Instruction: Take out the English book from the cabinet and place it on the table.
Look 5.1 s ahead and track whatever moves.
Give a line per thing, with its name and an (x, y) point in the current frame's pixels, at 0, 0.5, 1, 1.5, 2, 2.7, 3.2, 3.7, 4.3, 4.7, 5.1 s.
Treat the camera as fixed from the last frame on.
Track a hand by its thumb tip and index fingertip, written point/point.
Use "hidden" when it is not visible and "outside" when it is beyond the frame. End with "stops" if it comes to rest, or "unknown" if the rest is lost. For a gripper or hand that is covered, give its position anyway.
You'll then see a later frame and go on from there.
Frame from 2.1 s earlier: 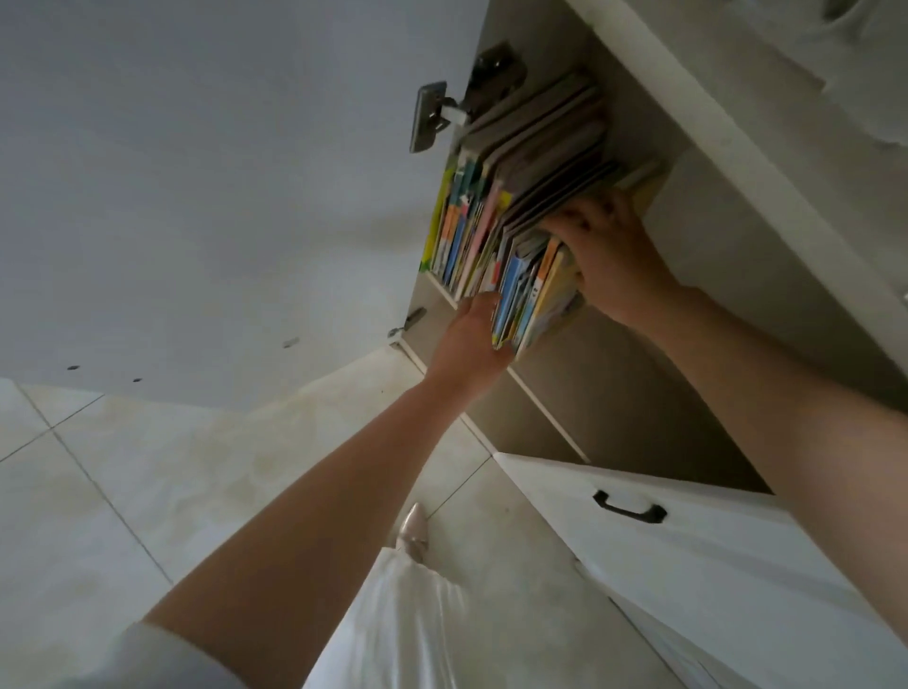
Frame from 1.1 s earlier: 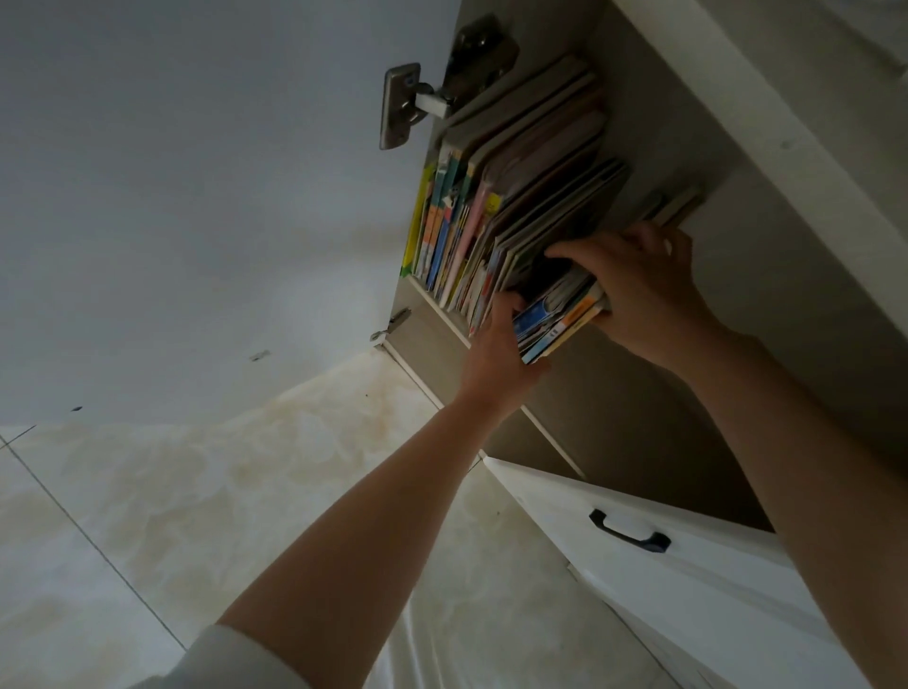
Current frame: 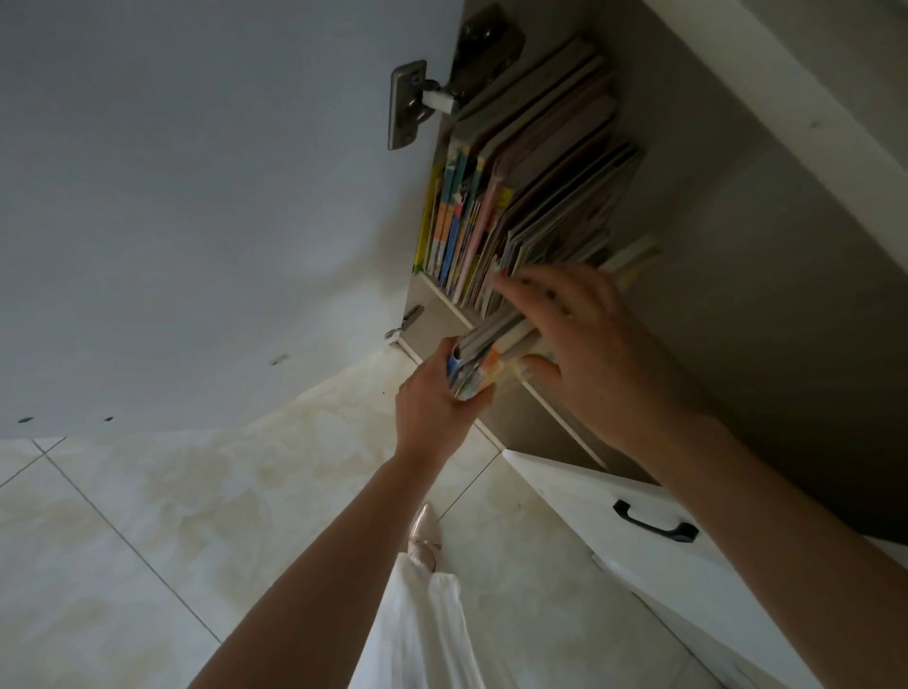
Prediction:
stack of books with orange English textbook: (532, 321) (512, 346) (512, 355) (451, 556) outside hidden hidden hidden hidden hidden hidden
left hand: (497, 382)/(471, 347) (462, 398)/(441, 357) (447, 405)/(431, 354) (352, 643)/(315, 560) unknown
right hand: (525, 367)/(498, 279) (560, 372)/(568, 272) (563, 365)/(580, 306) (534, 535)/(559, 444) outside unknown

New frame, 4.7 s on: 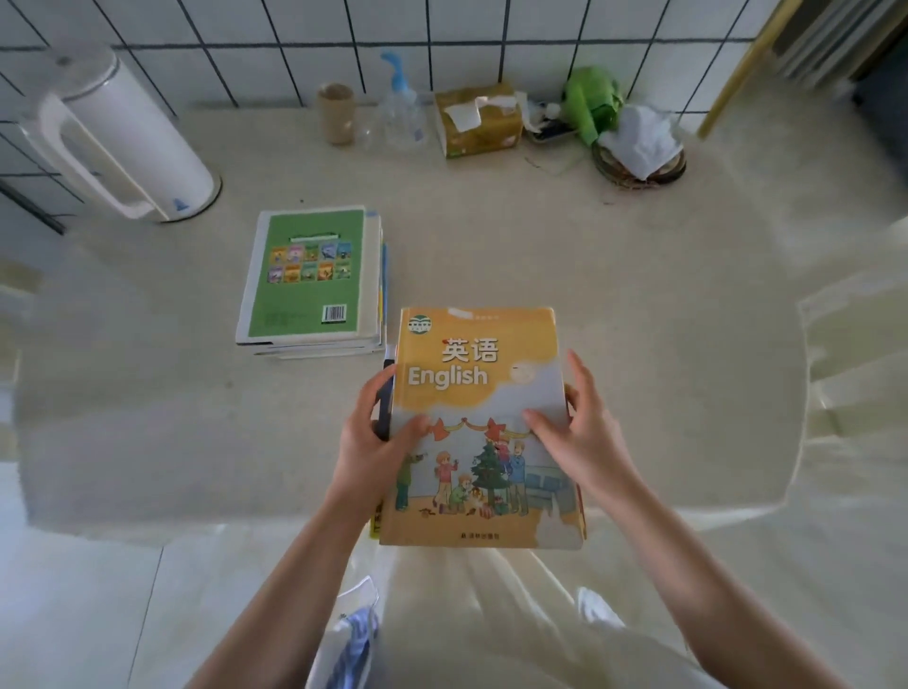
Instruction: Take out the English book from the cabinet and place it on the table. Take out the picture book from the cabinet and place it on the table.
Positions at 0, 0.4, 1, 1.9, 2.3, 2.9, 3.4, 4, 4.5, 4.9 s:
stack of books with orange English textbook: (478, 423) (479, 388) (492, 395) (463, 378) (369, 279) (343, 284) (343, 287) (323, 270) (310, 268) (310, 268)
left hand: (430, 418)/(402, 371) (436, 389)/(394, 313) (435, 412)/(406, 360) (404, 406)/(382, 361) (281, 261)/(257, 247) (251, 260)/(239, 254) (244, 256)/(244, 259) (251, 294)/(232, 258) (423, 363)/(432, 338) (512, 491)/(532, 478)
right hand: (523, 411)/(569, 350) (522, 375)/(535, 331) (532, 406)/(552, 357) (506, 384)/(510, 336) (395, 266)/(406, 267) (341, 261)/(352, 266) (345, 261)/(357, 275) (354, 290)/(363, 253) (499, 398)/(507, 373) (559, 597)/(582, 575)

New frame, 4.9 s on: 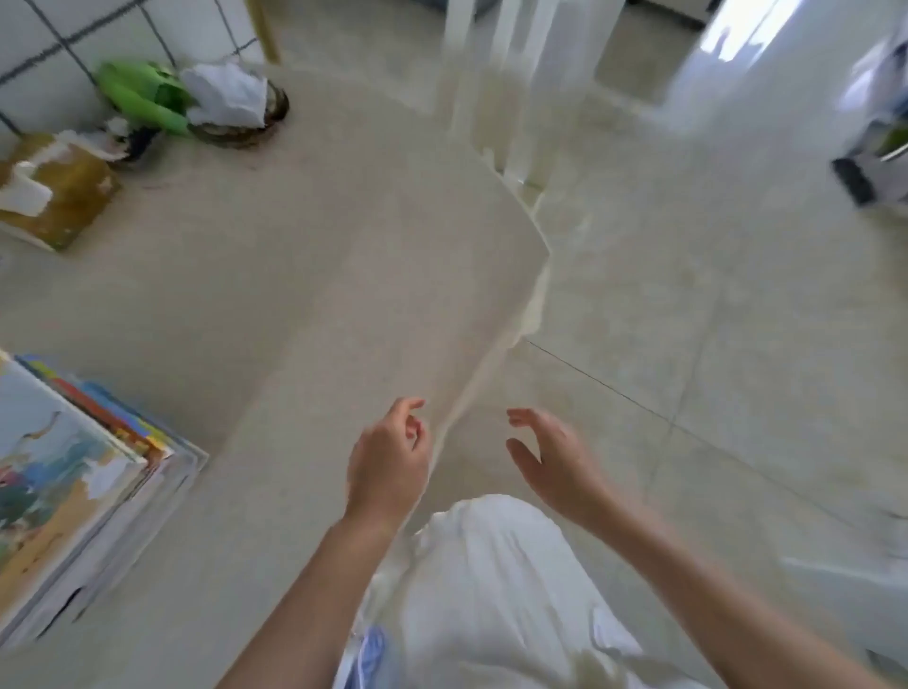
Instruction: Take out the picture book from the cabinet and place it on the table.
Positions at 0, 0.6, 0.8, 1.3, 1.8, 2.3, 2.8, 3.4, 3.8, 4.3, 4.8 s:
left hand: (419, 421)/(421, 399) (772, 555)/(780, 538) outside outside outside outside outside outside outside outside outside
right hand: (510, 439)/(509, 412) outside outside outside outside outside outside outside outside outside outside

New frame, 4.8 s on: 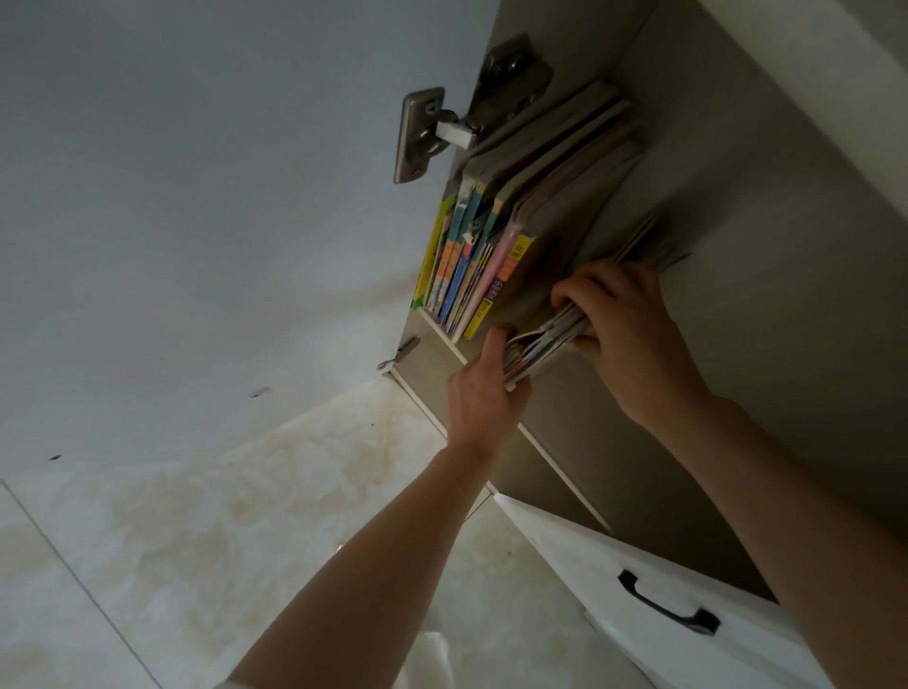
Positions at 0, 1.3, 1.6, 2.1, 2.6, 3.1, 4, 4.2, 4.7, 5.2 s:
stack of picture books with cars on the cover: (575, 315) (540, 360) (528, 358) (458, 446) (281, 672) outside hidden hidden hidden hidden
left hand: (528, 373)/(510, 330) (484, 400)/(473, 356) (483, 409)/(470, 362) (416, 518)/(386, 454) outside unknown
right hand: (574, 350)/(555, 301) (580, 387)/(587, 310) (582, 390)/(581, 347) (565, 474)/(554, 436) outside unknown

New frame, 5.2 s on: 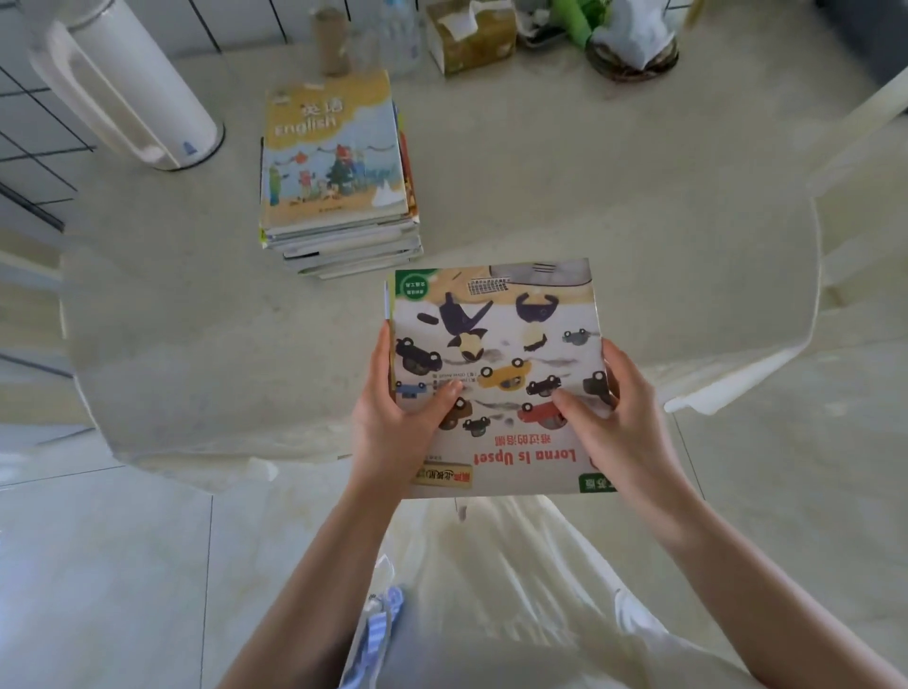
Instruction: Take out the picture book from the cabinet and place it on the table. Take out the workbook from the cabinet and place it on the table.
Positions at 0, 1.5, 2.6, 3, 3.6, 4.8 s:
stack of picture books with cars on the cover: (499, 376) (548, 196) (498, 128) (489, 149) (495, 144) (556, 233)
left hand: (459, 383)/(388, 323) (505, 261)/(478, 232) (459, 206)/(448, 198) (458, 214)/(434, 210) (476, 218)/(439, 186) (689, 493)/(708, 493)
right hand: (557, 393)/(566, 352) (577, 266)/(587, 225) (534, 168)/(535, 159) (516, 189)/(521, 168) (524, 204)/(534, 161) (735, 602)/(765, 598)

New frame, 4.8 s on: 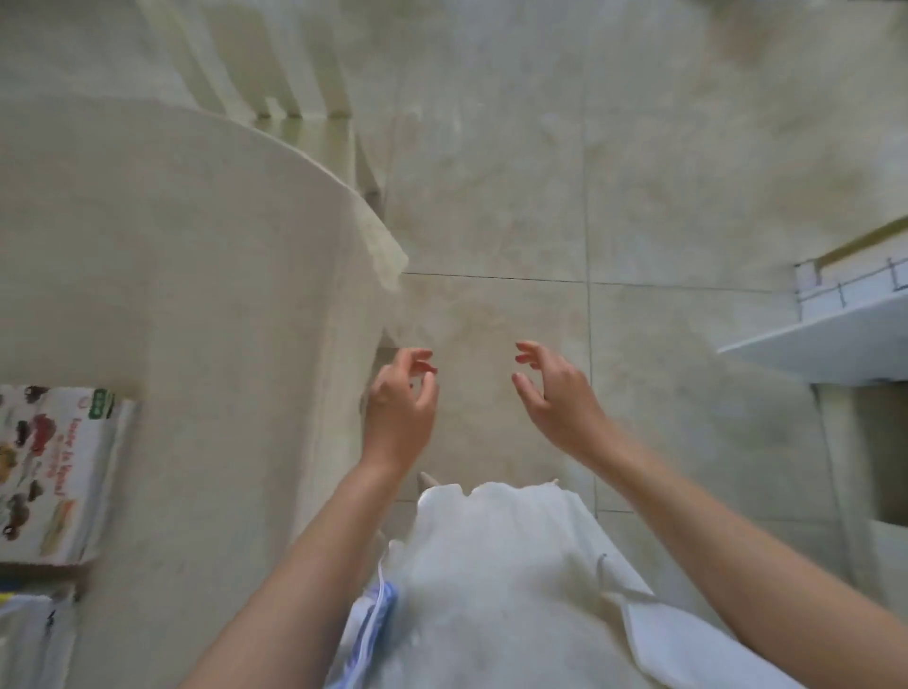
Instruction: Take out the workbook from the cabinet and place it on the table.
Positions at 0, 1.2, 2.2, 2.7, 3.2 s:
left hand: (426, 375)/(430, 356) outside outside outside outside
right hand: (516, 374)/(519, 344) outside outside outside outside

